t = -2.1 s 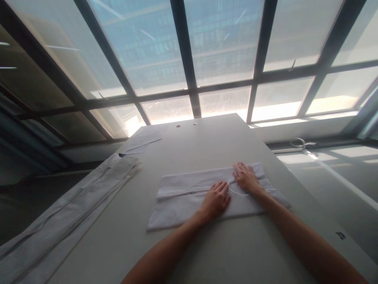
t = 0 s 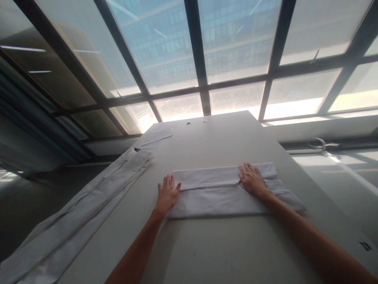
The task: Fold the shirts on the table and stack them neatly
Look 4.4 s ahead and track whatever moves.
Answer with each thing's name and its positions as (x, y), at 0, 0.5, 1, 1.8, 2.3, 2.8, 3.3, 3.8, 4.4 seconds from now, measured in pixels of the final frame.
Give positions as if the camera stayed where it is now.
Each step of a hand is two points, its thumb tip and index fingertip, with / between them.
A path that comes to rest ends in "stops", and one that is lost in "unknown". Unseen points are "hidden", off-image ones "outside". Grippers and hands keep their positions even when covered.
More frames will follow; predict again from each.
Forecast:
white shirt: (229, 191) (229, 191) (221, 193) (215, 193) (205, 197) (200, 195) (206, 194) stops
left hand: (179, 184)/(175, 176) (244, 196)/(242, 181) (239, 193)/(242, 182) (240, 193)/(242, 181) (237, 187)/(237, 175) (232, 180)/(233, 172) (227, 179)/(229, 171) (245, 208)/(244, 185) (232, 211)/(245, 205)
right hand: (240, 174)/(240, 166) (275, 164)/(271, 164) (272, 168)/(276, 177) (267, 165)/(266, 167) (234, 172)/(234, 170) (249, 210)/(240, 193) (239, 216)/(229, 197) (237, 174)/(233, 166) (243, 165)/(239, 158)

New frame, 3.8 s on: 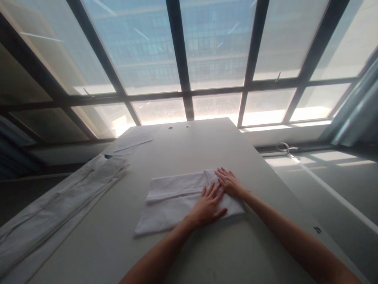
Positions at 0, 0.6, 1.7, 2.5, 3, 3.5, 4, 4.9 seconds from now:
left hand: (227, 211)/(226, 189) (215, 216)/(227, 209) (227, 179)/(226, 170) (221, 180)/(222, 172) (227, 194)/(223, 180) (216, 186)/(213, 175) (168, 192)/(166, 183) (152, 196)/(151, 201)
right hand: (219, 179)/(215, 171) (224, 170)/(221, 163) (236, 205)/(226, 193) (230, 206)/(220, 199) (223, 173)/(223, 165) (227, 172)/(226, 166) (208, 188)/(208, 177) (209, 187)/(209, 178)

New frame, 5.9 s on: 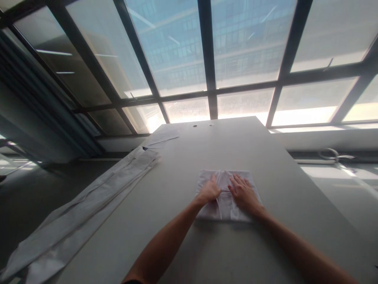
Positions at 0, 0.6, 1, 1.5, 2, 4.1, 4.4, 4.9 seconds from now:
left hand: (219, 190)/(217, 178) (220, 184)/(224, 178) (221, 186)/(222, 176) (214, 176)/(219, 170) (220, 170)/(219, 170) (204, 168)/(204, 173) (203, 169)/(200, 174) (212, 180)/(210, 171)
right hand: (229, 186)/(229, 177) (230, 186)/(229, 177) (223, 199)/(217, 193) (217, 221)/(214, 219) (220, 221)/(221, 221) (222, 200)/(218, 186) stops

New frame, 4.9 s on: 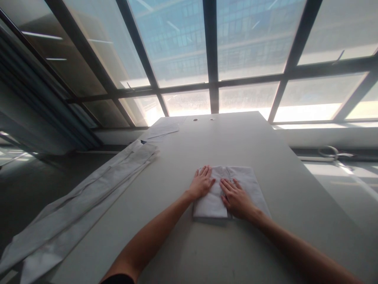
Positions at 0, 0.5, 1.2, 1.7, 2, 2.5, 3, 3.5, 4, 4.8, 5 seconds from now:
white shirt: (228, 192) (228, 192) (228, 192) (229, 191) (226, 191) (221, 190) (213, 190) (211, 192) (210, 193) (211, 191) (213, 190)
left hand: (213, 177)/(211, 168) (223, 181)/(223, 172) (231, 179)/(226, 169) (231, 178)/(228, 167) (228, 178)/(228, 167) (224, 198)/(224, 181) (201, 174)/(210, 179) (201, 182)/(201, 175) (213, 184)/(217, 174) (207, 165)/(210, 165) (203, 167)/(204, 169)
right hand: (223, 197)/(218, 183) (227, 189)/(220, 183) (261, 188)/(260, 183) (251, 187)/(246, 183) (242, 183)/(238, 173) (229, 180)/(227, 169) (201, 184)/(199, 177) (218, 177)/(218, 168) (213, 189)/(211, 175) (206, 228)/(198, 209) (204, 213)/(202, 214)

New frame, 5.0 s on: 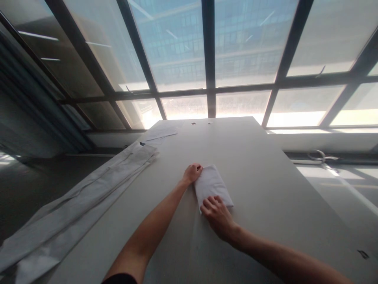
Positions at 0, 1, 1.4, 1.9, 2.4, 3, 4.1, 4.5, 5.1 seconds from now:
white shirt: (212, 189) (214, 183) (214, 182) (212, 182) (217, 178) (222, 177) (224, 174) (240, 153) (257, 141)
left hand: (202, 167)/(202, 169) (203, 167)/(204, 162) (189, 166)/(192, 164) (198, 164)/(199, 163) (199, 167)/(200, 161) (199, 169)/(200, 168) (197, 177)/(197, 170) stops
right hand: (204, 210)/(202, 211) (229, 178)/(235, 170) (240, 176)/(240, 171) (225, 186)/(228, 176) (232, 181)/(231, 172) (238, 177)/(234, 170) (221, 187)/(212, 180) (237, 161)/(230, 156) (252, 147)/(249, 144)

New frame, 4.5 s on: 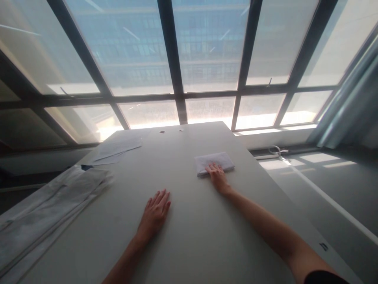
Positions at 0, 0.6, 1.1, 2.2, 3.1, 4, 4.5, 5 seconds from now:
white shirt: (214, 164) (229, 148) (231, 150) stops
long white garment: (38, 213) (38, 213) (38, 213) (38, 213) (38, 213) outside outside (72, 216)
left hand: (168, 202)/(169, 193) (167, 201)/(170, 192) (169, 200)/(170, 190) (173, 204)/(174, 193) (121, 196)/(119, 187) (81, 206)/(80, 206) (86, 193)/(80, 190) (143, 172)/(148, 162)
right hand: (212, 172)/(205, 168) (226, 155)/(223, 152) (213, 168)/(212, 162) (210, 196)/(211, 187) (211, 196)/(210, 188) (209, 196)/(208, 188) (208, 195)/(207, 187) (208, 191)/(207, 183)

